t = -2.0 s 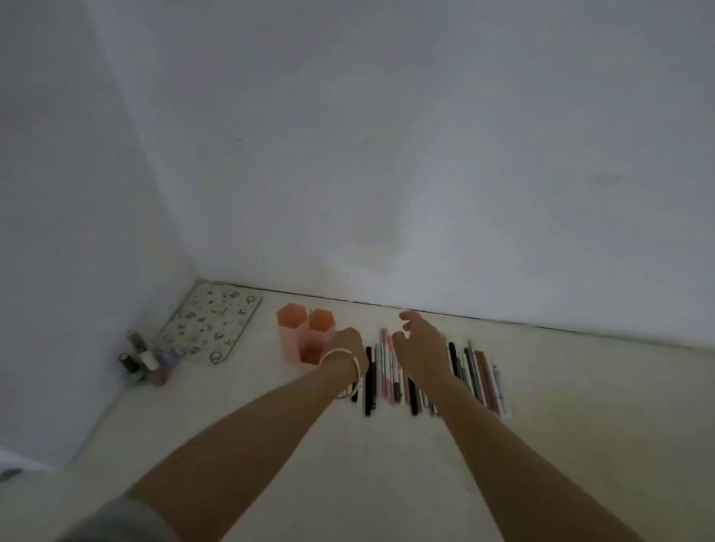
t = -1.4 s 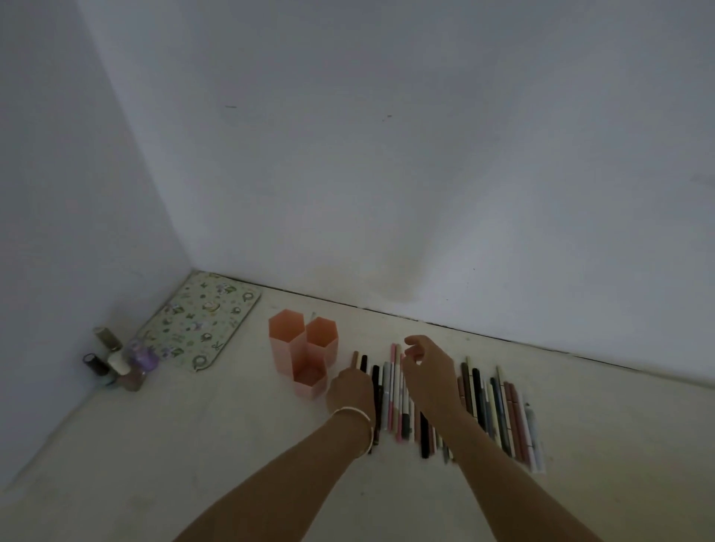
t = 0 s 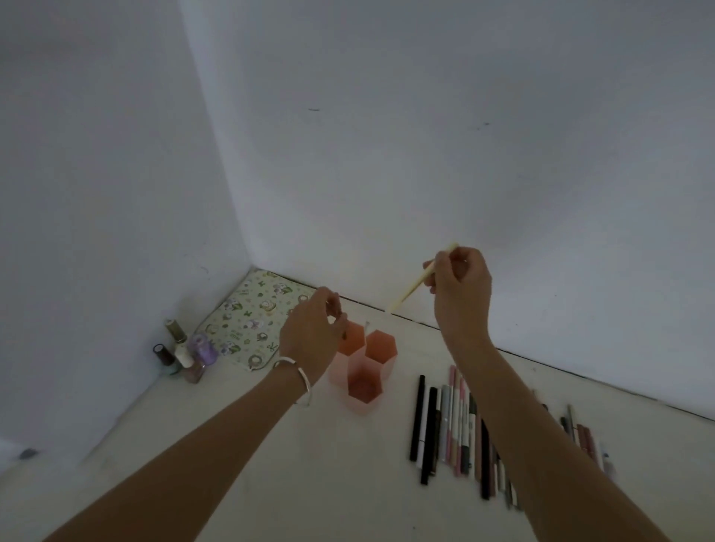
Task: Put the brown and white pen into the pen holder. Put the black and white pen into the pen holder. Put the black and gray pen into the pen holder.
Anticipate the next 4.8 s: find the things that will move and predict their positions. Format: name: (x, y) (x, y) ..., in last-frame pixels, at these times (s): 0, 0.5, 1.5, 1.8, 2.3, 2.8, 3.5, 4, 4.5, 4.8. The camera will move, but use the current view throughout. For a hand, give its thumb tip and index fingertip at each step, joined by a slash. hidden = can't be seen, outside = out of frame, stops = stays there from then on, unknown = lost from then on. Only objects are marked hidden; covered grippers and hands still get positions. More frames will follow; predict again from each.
cream white pen: (422, 279) (367, 321) (335, 338) (335, 338) (335, 338) (335, 338) hidden hidden hidden hidden
black pen: (417, 418) (417, 418) (433, 403) (432, 394) (435, 372) (346, 292) (343, 349) stops
white pen: (423, 428) (423, 428) (423, 428) (423, 428) (423, 428) (418, 439) (383, 308) (346, 336) (346, 336) hidden
long black pen: (429, 435) (429, 435) (429, 435) (429, 435) (429, 435) (429, 435) (429, 435) (429, 435) (422, 445) (437, 350)
left hand: (344, 315)/(340, 313) (302, 301)/(305, 284) (423, 401)/(414, 378) (411, 394)/(411, 383) (438, 373)/(429, 369) (357, 296)/(362, 290) (349, 331)/(340, 306) (414, 362)/(421, 357) (434, 410)/(428, 403) (445, 329)/(436, 327)
right hand: (443, 256)/(440, 256) (377, 301)/(377, 287) (510, 367)/(508, 349) (484, 357)/(482, 341) (474, 372)/(470, 359) (419, 396)/(420, 400) (399, 289)/(390, 295) (443, 325)/(440, 301) (518, 371)/(508, 355) (453, 396)/(449, 404)

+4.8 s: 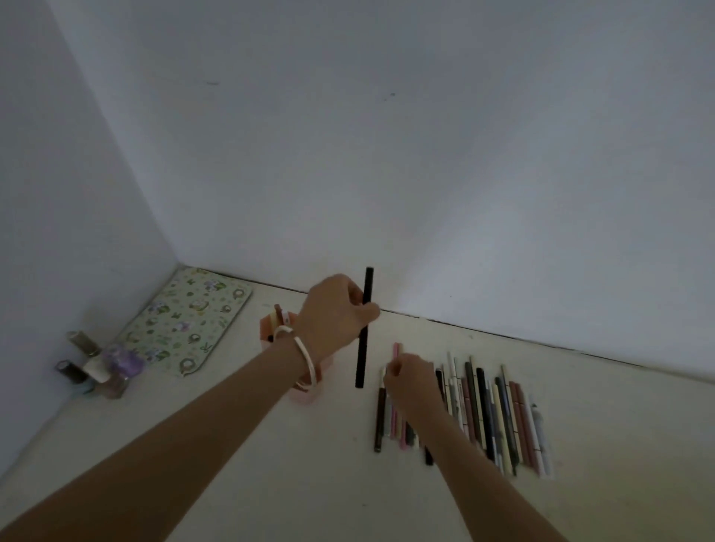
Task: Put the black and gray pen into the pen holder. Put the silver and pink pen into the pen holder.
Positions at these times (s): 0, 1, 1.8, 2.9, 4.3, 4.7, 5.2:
long black pen: (364, 327) (273, 319) (293, 315) stops
dark brown and gray pen: (381, 411) (335, 282) (287, 323) hidden hidden hidden hidden
silver pen: (388, 416) (388, 416) (388, 416) (324, 277) (279, 341) stops
pink pen: (394, 393) (394, 393) (394, 393) (389, 387) (286, 318) stops
beige pen: (399, 392) (399, 392) (399, 392) (399, 392) (399, 392) (376, 397) (396, 316)
left hand: (374, 307)/(364, 306) (275, 309)/(271, 282) (382, 335)/(390, 333) (324, 260)/(317, 232) (228, 286)/(235, 259) (379, 357)/(380, 353) (403, 314)/(395, 309)
right hand: (394, 372)/(390, 380) (345, 275)/(366, 247) (425, 297)/(419, 273) (389, 367)/(397, 354) (287, 315)/(291, 294) (439, 301)/(438, 274) (426, 343)/(425, 352)

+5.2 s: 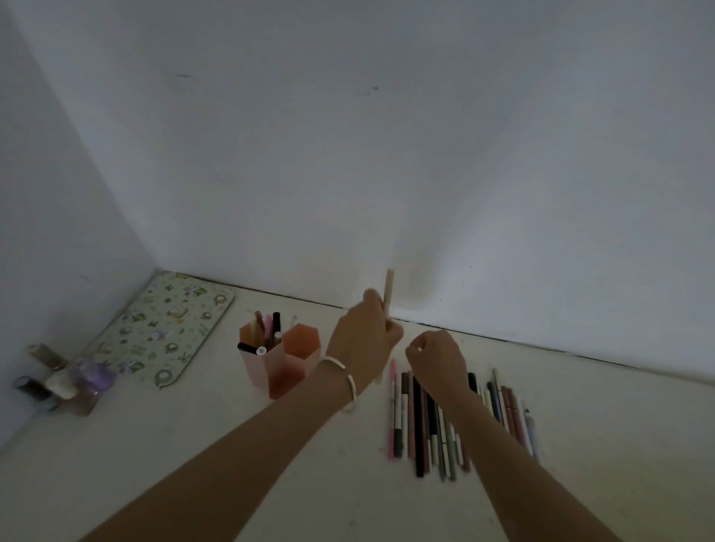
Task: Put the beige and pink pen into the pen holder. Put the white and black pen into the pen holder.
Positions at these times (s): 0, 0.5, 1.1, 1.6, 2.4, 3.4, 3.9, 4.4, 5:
beige pen: (384, 322) (294, 278) (242, 336) (238, 330) (238, 330) hidden hidden hidden hidden
pink and white pen: (392, 409) (367, 385) (285, 307) (258, 321) (275, 332) stops
white pen with gray cap: (399, 418) (399, 418) (399, 418) (399, 418) (399, 410) (220, 285) (220, 286) (243, 339) hidden
white pen with black cap: (404, 408) (404, 408) (404, 408) (404, 408) (404, 408) (400, 409) (370, 267) (275, 296) (248, 343)
left hand: (391, 320)/(383, 315) (301, 252)/(298, 270) (252, 321)/(243, 325) (187, 282)/(200, 269) (404, 404)/(394, 399) (229, 271)/(230, 269) (235, 282)/(198, 228) (228, 297)/(237, 286) (351, 318)/(355, 311)
right hand: (416, 349)/(415, 358) (381, 335)/(389, 355) (348, 270)/(360, 254) (284, 297)/(283, 285) (489, 355)/(472, 346) (403, 391)/(405, 381) (387, 253)/(415, 223) (285, 286)/(303, 255) (398, 276)/(389, 254)

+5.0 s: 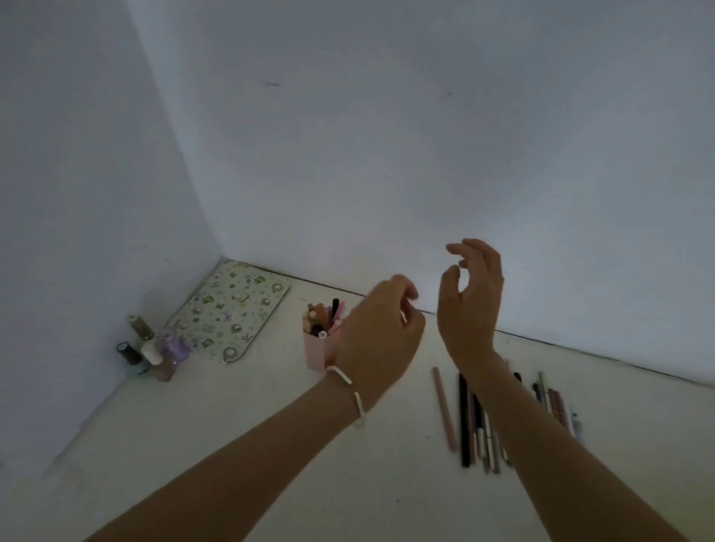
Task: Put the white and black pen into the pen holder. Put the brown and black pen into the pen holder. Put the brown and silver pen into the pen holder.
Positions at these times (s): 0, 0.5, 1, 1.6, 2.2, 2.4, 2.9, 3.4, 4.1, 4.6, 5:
light brown pen: (445, 409) (444, 403) (459, 333) (317, 278) (321, 316) hidden hidden hidden hidden hidden hidden
thick black pen: (464, 419) (464, 419) (466, 417) (433, 281) (371, 275) (335, 288) (322, 322) hidden hidden hidden hidden
reddish brown pen: (471, 422) (471, 422) (471, 422) (471, 422) (471, 422) (471, 422) (471, 422) (469, 414) (458, 344) (394, 267) (295, 267)
slim silver pen: hidden hidden hidden hidden hidden hidden hidden hidden (470, 415) (454, 390) (423, 288)
left hand: (413, 307)/(416, 301) (453, 390)/(439, 387) (460, 327)/(460, 328) (316, 259)/(300, 219) (274, 259)/(278, 245) (236, 238)/(234, 213) (423, 292)/(429, 280) (468, 405)/(461, 405) (463, 335)/(456, 338) (393, 253)/(394, 256) (304, 269)/(275, 210)
right hand: (456, 271)/(448, 250) (539, 359)/(526, 349) (463, 395)/(460, 402) (438, 267)/(448, 248) (378, 271)/(407, 237) (338, 286)/(355, 254) (463, 280)/(459, 262) (566, 374)/(553, 363) (518, 372)/(509, 366) (451, 385)/(461, 363) (420, 284)/(462, 230)

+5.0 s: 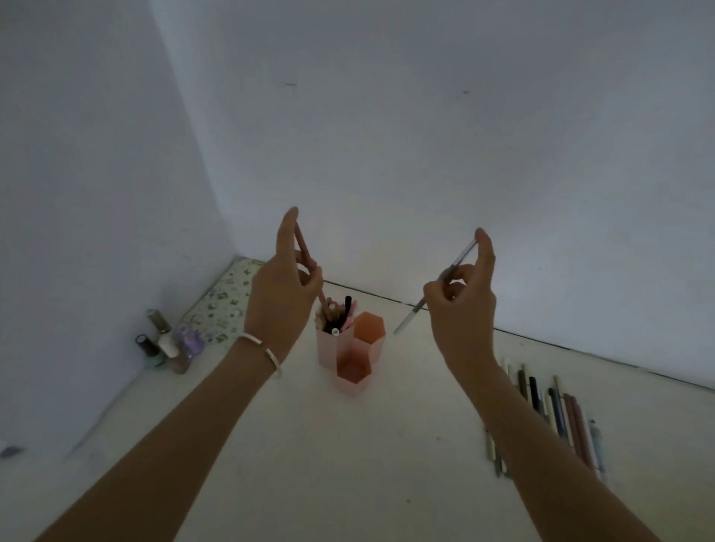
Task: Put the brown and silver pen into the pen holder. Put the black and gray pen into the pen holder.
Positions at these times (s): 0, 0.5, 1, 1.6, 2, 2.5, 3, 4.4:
reddish brown pen: (309, 263) (329, 307) (329, 307) hidden hidden hidden hidden hidden
slim silver pen: (437, 286) (372, 268) (341, 311) hidden hidden hidden hidden hidden
black-capped pale pen: (492, 409) (492, 409) (492, 409) (493, 414) (485, 364) (461, 322) (450, 332) (315, 279)
gray pen with gold end: (499, 422) (499, 422) (499, 422) (499, 422) (499, 422) (495, 426) (496, 438) (423, 231)
left hand: (318, 265)/(291, 206) (280, 256)/(262, 223) (301, 253)/(295, 222) (492, 410)/(486, 408) (487, 363)/(476, 366) (460, 317)/(456, 310) (452, 325)/(449, 321) (318, 274)/(304, 236)
right hand: (434, 283)/(477, 229) (376, 271)/(402, 223) (369, 300)/(368, 271) (611, 381)/(596, 359) (552, 385)/(540, 384) (496, 396)/(498, 394) (483, 398)/(495, 381) (443, 205)/(474, 185)

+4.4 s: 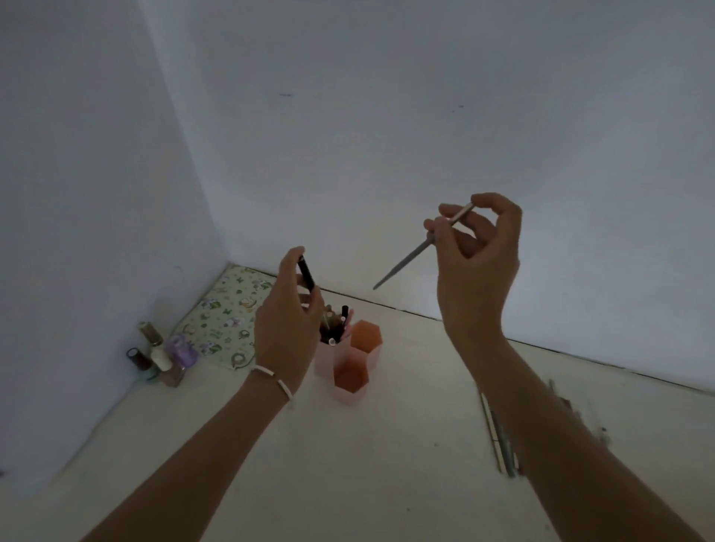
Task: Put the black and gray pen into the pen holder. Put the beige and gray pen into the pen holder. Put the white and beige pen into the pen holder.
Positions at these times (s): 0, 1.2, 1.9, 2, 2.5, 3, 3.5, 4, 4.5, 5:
black-capped pale pen: (314, 291) (330, 323) hidden hidden hidden hidden hidden hidden hidden hidden
gray pen with gold end: (425, 246) (337, 321) hidden hidden hidden hidden hidden hidden hidden hidden
beige gold pen: (492, 430) (492, 430) (494, 374) (498, 340) (478, 334) (303, 283) hidden hidden hidden hidden
gray pen with silver end: (504, 441) (504, 441) (504, 441) (504, 441) (502, 412) (442, 261) (370, 287) (340, 321) hidden hidden
slim white pen: (490, 412) (490, 412) (490, 412) (490, 412) (490, 412) (490, 412) (490, 412) (490, 412) (490, 412) (460, 384)
left hand: (316, 285)/(302, 247) (473, 327)/(474, 325) (499, 371)/(491, 377) (501, 339)/(492, 338) (483, 332)/(475, 325) (311, 293)/(273, 230) (333, 303)/(323, 282) (299, 256)/(288, 228) (490, 361)/(472, 361) (483, 385)/(474, 391)
right hand: (443, 218)/(474, 200) (522, 322)/(515, 298) (558, 398)/(545, 391) (528, 397)/(518, 400) (498, 401)/(499, 405) (456, 242)/(477, 213) (379, 275)/(394, 247) (342, 326)/(342, 324) (558, 342)/(547, 324) (566, 394)/(553, 380)

